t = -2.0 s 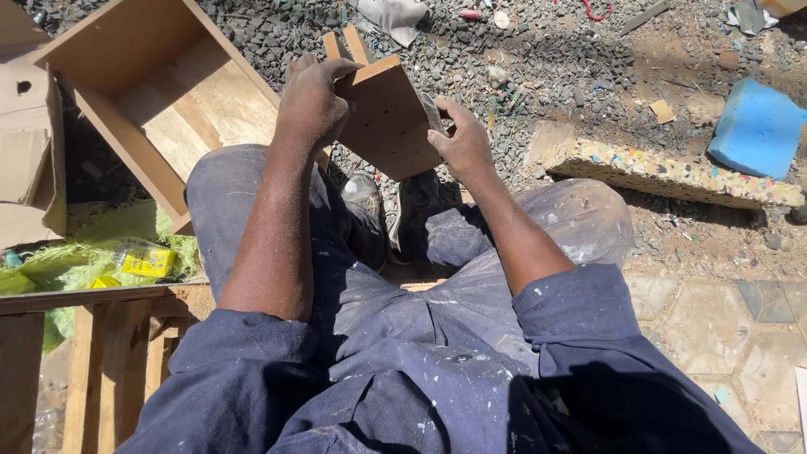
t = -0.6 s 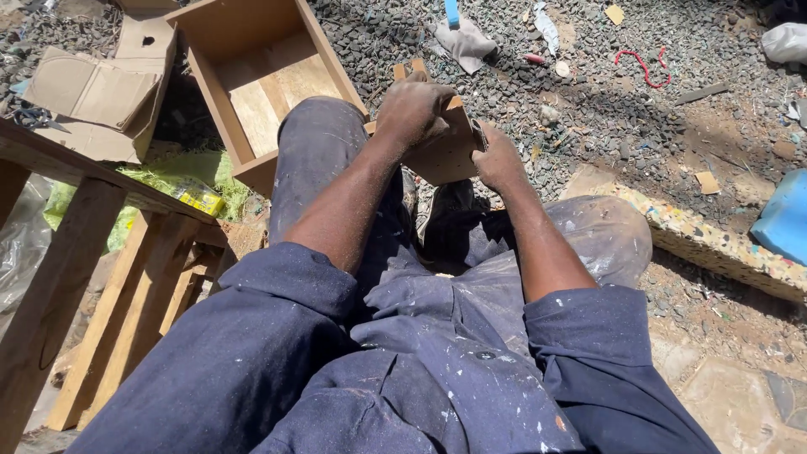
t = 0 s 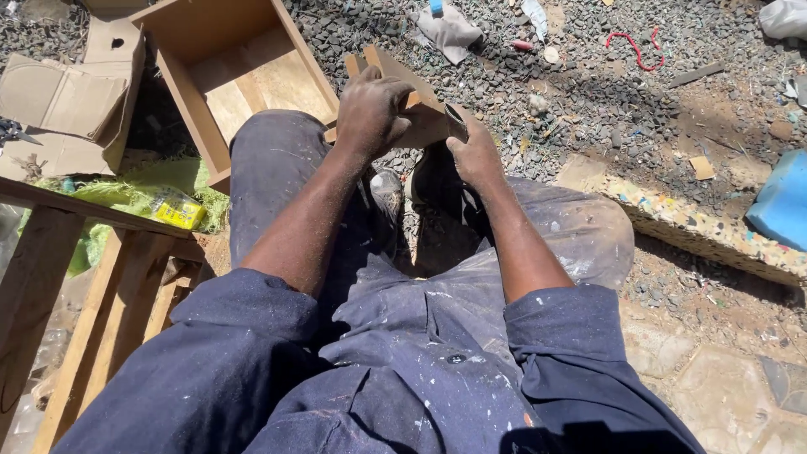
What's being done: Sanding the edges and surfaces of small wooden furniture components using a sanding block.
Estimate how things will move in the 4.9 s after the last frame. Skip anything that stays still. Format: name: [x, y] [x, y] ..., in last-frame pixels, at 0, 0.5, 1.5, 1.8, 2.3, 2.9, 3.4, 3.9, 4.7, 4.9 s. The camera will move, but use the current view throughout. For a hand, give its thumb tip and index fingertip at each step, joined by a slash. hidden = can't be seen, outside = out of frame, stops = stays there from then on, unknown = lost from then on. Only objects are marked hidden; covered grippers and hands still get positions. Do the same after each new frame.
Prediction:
small wooden furniture component: [411, 106] [421, 94] [409, 83] [414, 86] [407, 92] [411, 89] [414, 82] [404, 83] stops
folded sandpaper sanding block: [455, 122] [464, 106] [457, 106] [418, 99] [451, 105] [459, 111] [449, 102] [428, 101] [442, 107] [444, 107]
left hand: [394, 113]/[409, 97] [416, 97]/[415, 86] [414, 34]/[409, 7] [398, 38]/[399, 43] [392, 36]/[392, 42] [432, 60]/[419, 68] [448, 109]/[411, 103] [400, 104]/[409, 96] [412, 110]/[414, 97] [402, 119]/[416, 99]
right hand: [455, 146]/[453, 106] [459, 123]/[458, 87] [452, 118]/[445, 91] [423, 122]/[402, 77] [442, 114]/[442, 84] [437, 129]/[465, 91] [447, 133]/[456, 82] [433, 131]/[434, 69] [441, 120]/[439, 87] [431, 117]/[436, 82]

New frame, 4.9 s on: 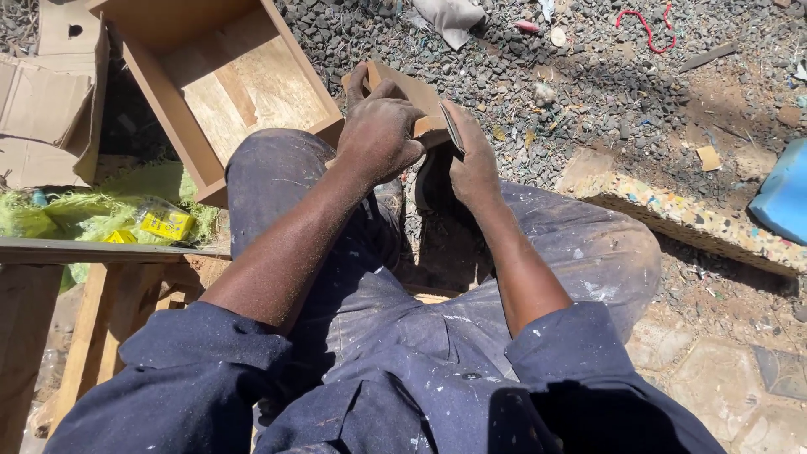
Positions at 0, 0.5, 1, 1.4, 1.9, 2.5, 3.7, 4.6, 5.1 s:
folded sandpaper sanding block: [453, 131] [440, 133] [457, 130] [466, 137] [461, 150] [461, 157] [460, 155] [465, 143] [469, 140]
left hand: [405, 143]/[420, 120] [417, 143]/[414, 136] [406, 135]/[422, 121] [416, 137]/[426, 127] [416, 136]/[424, 123] [409, 149]/[425, 122] [412, 154]/[428, 127] [433, 148]/[427, 129] [410, 152]/[431, 128]
right hand: [438, 143]/[443, 104] [438, 154]/[418, 112] [443, 168]/[468, 106] [448, 142]/[473, 116] [462, 123]/[447, 129] [457, 126]/[464, 128] [458, 131]/[464, 128] [458, 140]/[471, 131] [465, 136]/[485, 128]

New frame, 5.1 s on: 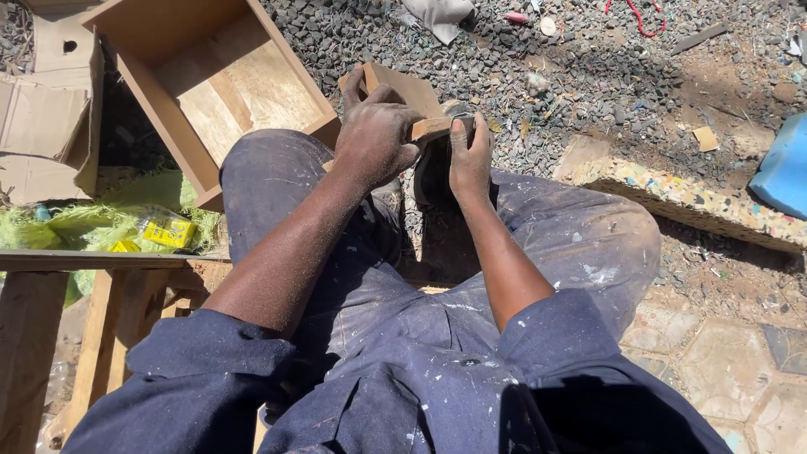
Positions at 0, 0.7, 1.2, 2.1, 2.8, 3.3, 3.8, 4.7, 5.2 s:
small wooden furniture component: [406, 106] [413, 99] [413, 101] [428, 104] [436, 102] [436, 105] [437, 97] [437, 101] [430, 98]
folded sandpaper sanding block: [462, 129] [448, 132] [447, 120] [491, 108] [455, 129] [462, 124] [448, 127] [459, 129] [452, 135]
left hand: [402, 144]/[422, 118] [430, 104]/[422, 67] [446, 114]/[422, 89] [452, 145]/[435, 92] [469, 131]/[444, 78] [471, 137]/[441, 101] [470, 135]/[442, 89] [457, 113]/[439, 90] [445, 101]/[434, 94]
right hand: [457, 124]/[477, 115] [431, 140]/[419, 110] [449, 145]/[428, 101] [473, 124]/[483, 87] [457, 142]/[441, 105] [450, 135]/[448, 104] [457, 146]/[439, 109] [447, 144]/[447, 107] [446, 149]/[437, 104]

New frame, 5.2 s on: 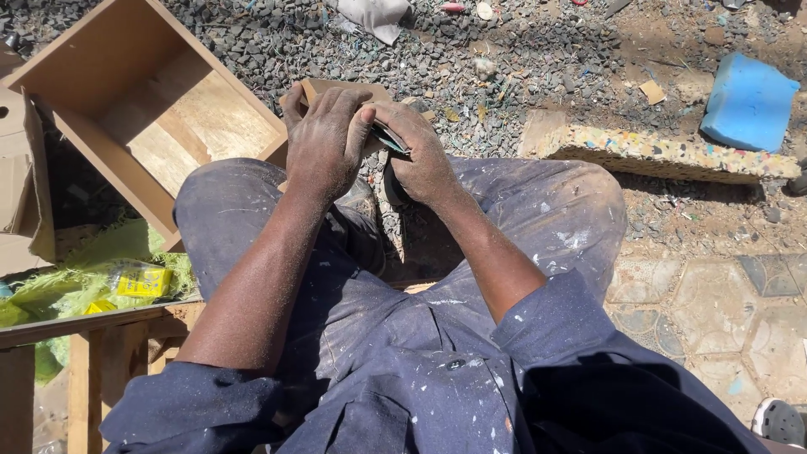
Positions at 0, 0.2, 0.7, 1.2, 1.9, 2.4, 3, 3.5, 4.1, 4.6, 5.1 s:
small wooden furniture component: [358, 106] [363, 109] [358, 118] [340, 113] [339, 101] [340, 92] [334, 104] [334, 110] [343, 118] [344, 118] [355, 139]
folded sandpaper sanding block: [390, 137] [396, 128] [394, 130] [387, 126] [373, 124] [371, 117] [370, 127] [364, 137] [382, 133] [365, 149] [395, 151]
left hand: [371, 106]/[364, 101] [371, 107]/[364, 104] [349, 100]/[357, 92] [333, 105]/[304, 73] [333, 88]/[331, 103] [328, 89]/[319, 102] [331, 101]/[330, 116] [335, 122]/[337, 122] [324, 132]/[325, 113] [331, 115]/[325, 113] [379, 193]/[352, 150]
right hand: [388, 152]/[368, 111] [391, 148]/[380, 108] [410, 165]/[394, 95] [385, 170]/[391, 92] [358, 160]/[374, 86] [361, 138]/[370, 83] [362, 133]/[364, 94] [357, 147]/[354, 104] [372, 139]/[377, 108] [349, 157]/[355, 118] [385, 149]/[397, 126]

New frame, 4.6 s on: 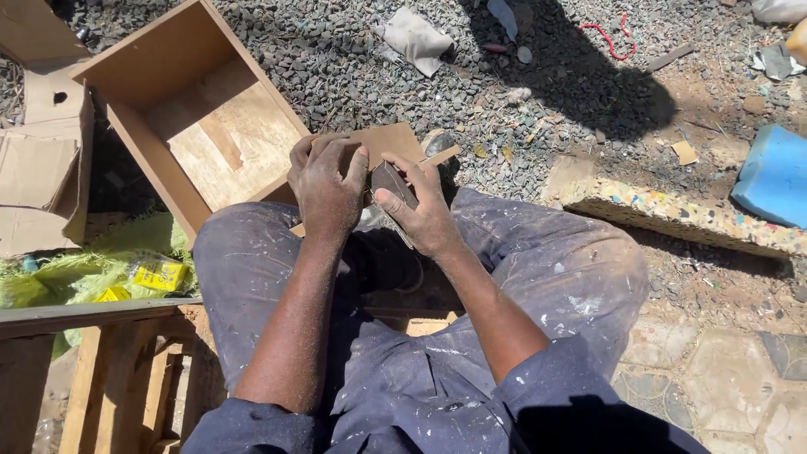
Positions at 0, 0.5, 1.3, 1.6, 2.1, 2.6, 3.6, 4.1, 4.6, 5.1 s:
small wooden furniture component: [376, 154] [383, 176] [388, 188] [408, 178] [428, 176] [376, 172] [373, 161] [386, 159] stops
folded sandpaper sanding block: [391, 185] [418, 187] [427, 221] [451, 217] [476, 208] [434, 206] [429, 160] [435, 156] [425, 188] [424, 144]
left hand: [364, 150]/[358, 146] [398, 231]/[378, 185] [385, 235]/[406, 218] [416, 226]/[428, 209] [447, 229]/[463, 210] [388, 222]/[388, 184] [394, 208]/[390, 192] [399, 174]/[391, 174] [382, 139]/[362, 138] [370, 122]/[369, 137]
right hand: [375, 193]/[386, 155] [410, 184]/[424, 162] [418, 209]/[428, 181] [444, 204]/[454, 182] [477, 194]/[479, 175] [426, 196]/[432, 176] [424, 153]/[431, 136] [422, 156]/[438, 132] [447, 223]/[409, 173] [444, 169]/[426, 130]

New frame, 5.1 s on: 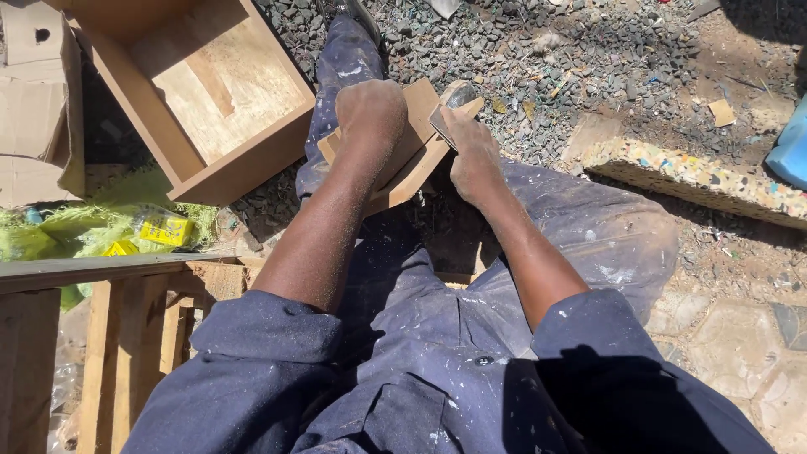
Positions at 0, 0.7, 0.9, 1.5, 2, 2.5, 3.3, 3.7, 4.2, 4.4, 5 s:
small wooden furniture component: [403, 136] [391, 148] [404, 152] [406, 148] [412, 148] [413, 149] [414, 148] [414, 148] [414, 150] [413, 149] [423, 165]
folded sandpaper sanding block: [443, 126] [421, 155] [427, 170] [451, 165] [462, 159] [491, 157] [466, 179] [464, 186] [470, 170] [452, 189] [471, 162]
left hand: [385, 99]/[383, 115] [368, 134]/[361, 132] [396, 139]/[387, 133] [415, 138]/[410, 131] [425, 137]/[412, 135] [433, 143]/[412, 130] [436, 148]/[413, 135] [429, 139]/[414, 136] [429, 140]/[416, 132] [423, 134]/[414, 132] [440, 157]/[432, 149]
right hand: [463, 154]/[446, 111] [433, 186]/[424, 136] [436, 187]/[428, 145] [444, 202]/[447, 132] [464, 191]/[473, 134] [496, 142]/[491, 145] [461, 160]/[468, 147] [455, 168]/[456, 158] [463, 154]/[473, 144] [444, 172]/[447, 156] [473, 150]/[478, 158]

